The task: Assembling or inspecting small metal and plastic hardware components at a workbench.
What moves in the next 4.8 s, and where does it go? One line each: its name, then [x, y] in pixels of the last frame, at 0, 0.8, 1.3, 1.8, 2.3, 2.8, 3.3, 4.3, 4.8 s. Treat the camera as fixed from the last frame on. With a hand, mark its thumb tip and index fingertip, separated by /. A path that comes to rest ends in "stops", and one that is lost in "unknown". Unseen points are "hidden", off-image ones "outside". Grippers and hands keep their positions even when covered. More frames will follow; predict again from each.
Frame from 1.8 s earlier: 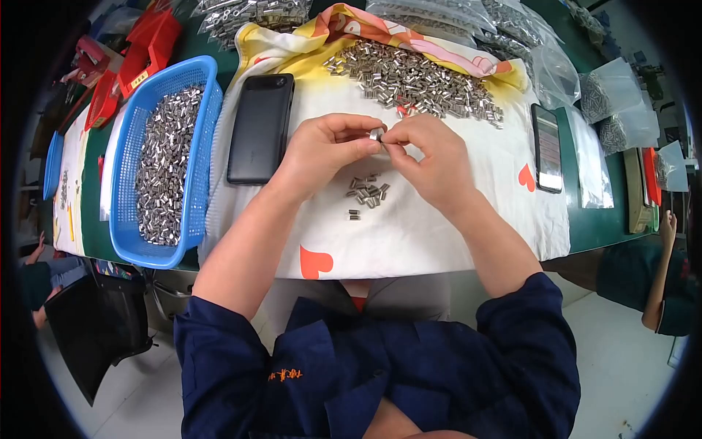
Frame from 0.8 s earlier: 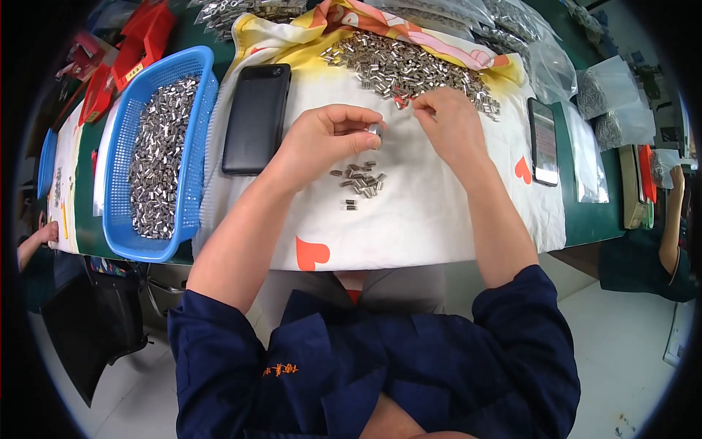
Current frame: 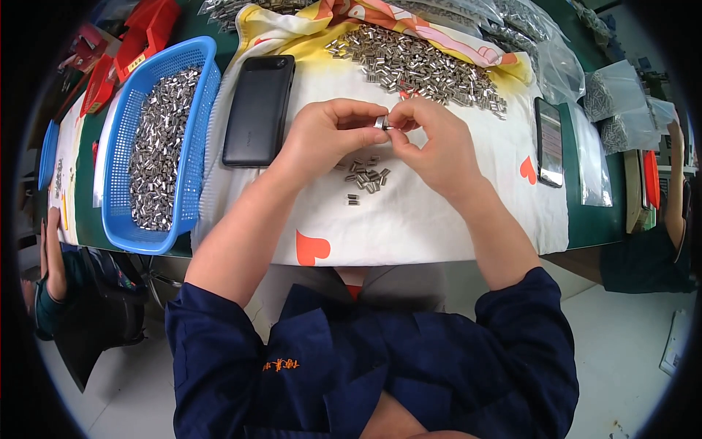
round silver ring gauge: [382, 123] [386, 137] [380, 120] [379, 120] [391, 147] [383, 132] [378, 118] [373, 131] [393, 132]
small metal sleeve: hidden [414, 96] [391, 120] [383, 124] hidden hidden hidden hidden hidden
small metal sleeve: hidden hidden hidden hidden hidden [409, 100] [386, 118] hidden hidden
left hand: [380, 134]/[382, 114] [384, 148]/[387, 129] [377, 130]/[381, 113] [376, 128]/[378, 111] [392, 162]/[397, 135] [383, 144]/[388, 122] [375, 126]/[378, 106] [371, 141]/[375, 123] [388, 146]/[390, 127]
right hand: [397, 131]/[400, 120] [423, 101]/[422, 95] [403, 125]/[399, 120] [395, 133]/[394, 127] [422, 98]/[416, 90] [419, 105]/[417, 101] [401, 123]/[395, 117] [416, 110]/[416, 87] unknown

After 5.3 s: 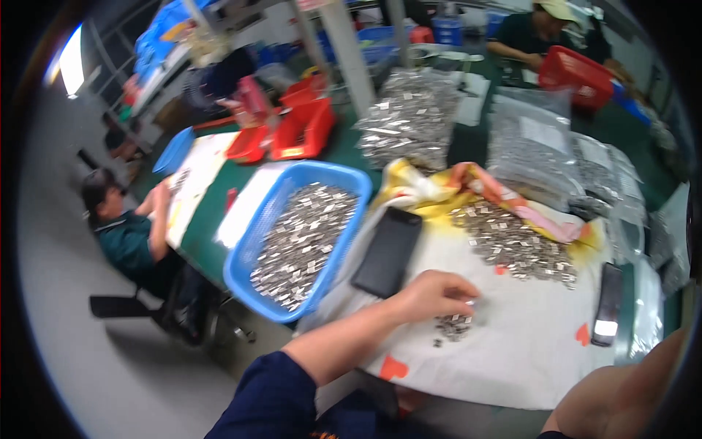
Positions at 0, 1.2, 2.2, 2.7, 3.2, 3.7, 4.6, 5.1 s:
round silver ring gauge: [472, 304] hidden [485, 267] [487, 268] [476, 268] [468, 271] [475, 294] [487, 267]
small metal sleeve: hidden hidden [500, 259] [491, 265] [481, 272] [471, 275] hidden hidden
left hand: [467, 312]/[473, 294] [481, 285]/[483, 270] [485, 286]/[486, 268] [487, 284]/[488, 267] [472, 276]/[479, 261] [465, 280]/[469, 266] [470, 303]/[479, 288] [485, 278]/[488, 262]

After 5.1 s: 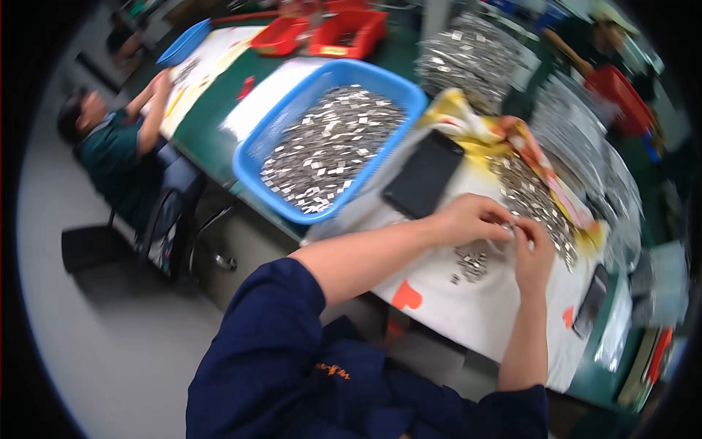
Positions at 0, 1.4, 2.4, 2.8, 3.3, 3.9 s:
round silver ring gauge: [508, 228] [495, 233] [495, 262] [498, 220] [492, 222] [494, 230]
left hand: [505, 238]/[509, 224] [492, 241]/[497, 229] [485, 271]/[497, 261] [493, 227]/[499, 216] [488, 231]/[493, 218] [490, 237]/[497, 226]
right hand: [520, 232]/[520, 225] [499, 243]/[500, 235] [513, 223]/[513, 219] [511, 230]/[512, 225] [503, 235]/[504, 231] [503, 224]/[506, 217]

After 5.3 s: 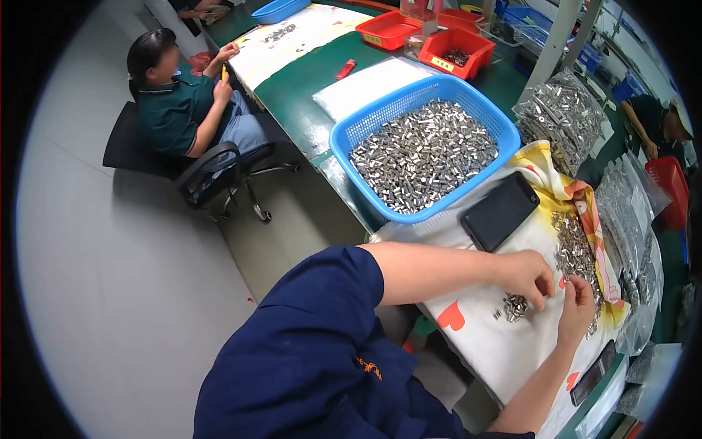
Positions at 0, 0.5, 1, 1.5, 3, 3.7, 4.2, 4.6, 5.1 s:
left hand: [539, 307]/[547, 295] [546, 300]/[554, 293] [550, 289]/[558, 276] [548, 290]/[557, 280] [535, 314]/[546, 303] [530, 320]/[542, 311] [534, 320]/[544, 309] [551, 295]/[561, 286] [551, 292]/[561, 280]
right hand: [568, 284]/[568, 279] [561, 272]/[563, 269] [568, 287]/[569, 284] [555, 293]/[557, 289] [569, 287]/[573, 281] [563, 282]/[566, 282] [567, 286]/[569, 286] [575, 287]/[575, 287] [571, 294]/[574, 292]

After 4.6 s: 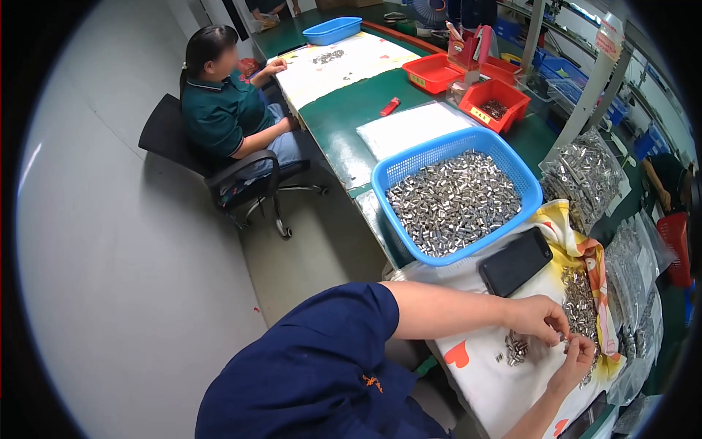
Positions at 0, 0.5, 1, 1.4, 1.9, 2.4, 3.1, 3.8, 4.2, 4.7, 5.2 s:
round silver ring gauge: [560, 337] [559, 333] [559, 332] [550, 326] [548, 328] [537, 342] [534, 351] [545, 328] [543, 333] [540, 325] [555, 328]
small metal sleeve: [567, 340] [565, 340] [561, 337] [557, 336] [550, 335] hidden hidden hidden hidden hidden hidden
small metal sleeve: hidden hidden hidden hidden hidden [565, 339] [558, 337] [547, 334] [539, 353] hidden hidden
left hand: [551, 345]/[561, 337] [551, 342]/[562, 332] [550, 339]/[559, 329] [544, 334]/[552, 323] [543, 333]/[552, 324] [533, 346]/[543, 338] [526, 356]/[537, 349] [540, 333]/[547, 325] [538, 338]/[546, 329] [536, 334]/[545, 324] [549, 339]/[556, 327]
right hand: [575, 340]/[575, 340] [570, 345]/[573, 344] [560, 342]/[564, 338] [550, 340]/[554, 337] [550, 341]/[554, 339] [564, 340]/[566, 335] [558, 343]/[559, 340] [546, 343]/[551, 340] [547, 353]/[548, 349] [564, 341]/[564, 336] [553, 340]/[555, 337]

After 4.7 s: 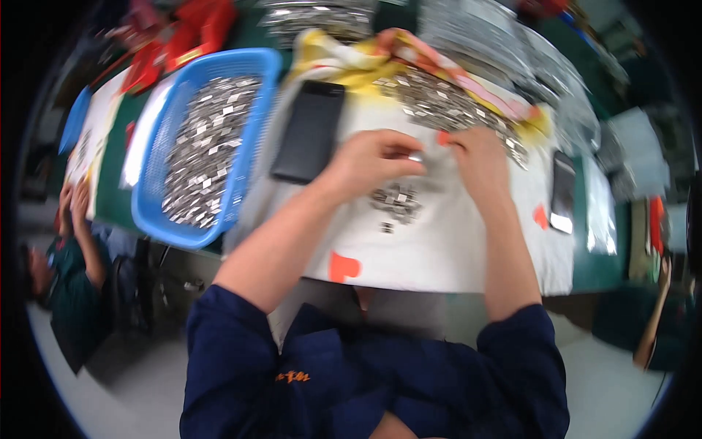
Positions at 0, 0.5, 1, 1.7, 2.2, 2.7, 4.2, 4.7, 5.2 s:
round silver ring gauge: [416, 159] [433, 149] [431, 152] [426, 159] [431, 185] [426, 157] [424, 156] [421, 158] [425, 169]
small metal sleeve: hidden hidden hidden hidden [462, 141] [435, 160] hidden hidden hidden
left hand: [418, 171]/[422, 152] [435, 165]/[435, 147] [433, 168]/[434, 151] [424, 172]/[428, 155] [428, 196]/[434, 181] [422, 167]/[427, 148] [421, 167]/[426, 152] [420, 167]/[422, 150] [422, 180]/[427, 163]
right hand: [464, 148]/[460, 144] [445, 161]/[445, 156] [447, 162]/[447, 156] [458, 149]/[458, 145] [465, 147]/[468, 145] [442, 165]/[445, 161] [449, 160]/[445, 154] [436, 169]/[436, 162] [474, 151]/[473, 144]

